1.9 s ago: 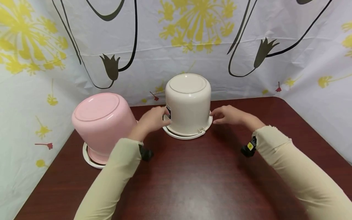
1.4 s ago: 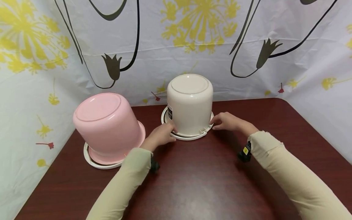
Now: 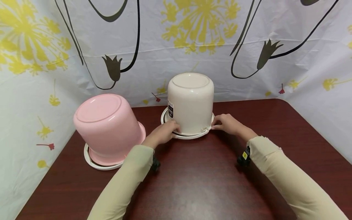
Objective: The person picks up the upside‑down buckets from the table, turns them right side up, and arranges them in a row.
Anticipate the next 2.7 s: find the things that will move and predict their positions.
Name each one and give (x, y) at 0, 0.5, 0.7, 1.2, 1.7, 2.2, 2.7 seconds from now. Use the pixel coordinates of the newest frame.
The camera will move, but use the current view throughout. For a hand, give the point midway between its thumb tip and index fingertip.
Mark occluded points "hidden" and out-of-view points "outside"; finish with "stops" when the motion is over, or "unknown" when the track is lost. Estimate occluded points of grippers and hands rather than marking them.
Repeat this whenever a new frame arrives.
cream plastic bucket: (190, 106) (192, 102) (193, 100) (196, 95) (197, 84) (194, 79) (195, 85)
left hand: (181, 136) (181, 130) (183, 128) (193, 123) (194, 114) (193, 103) (187, 94)
right hand: (214, 128) (216, 124) (219, 122) (229, 112) (233, 100) (235, 82) (233, 71)

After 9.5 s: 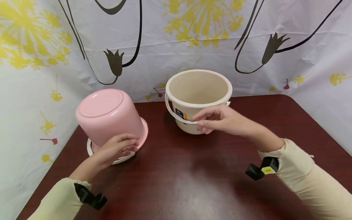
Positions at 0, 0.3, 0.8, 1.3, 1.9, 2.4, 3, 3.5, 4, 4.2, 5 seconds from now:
pink plastic bucket: (111, 124) (111, 124) (111, 124) (111, 124) (111, 124) (110, 125) (110, 120) (111, 115) (110, 109) (110, 104) (106, 101)
left hand: (140, 140) (127, 146) (106, 151) (93, 153) (101, 155) (103, 160) (98, 156) (96, 150) (91, 145) (90, 141) (81, 121)
right hand: (199, 123) (176, 135) (154, 146) (147, 141) (148, 138) (149, 139) (146, 138) (147, 133) (148, 126) (149, 122) (147, 109)

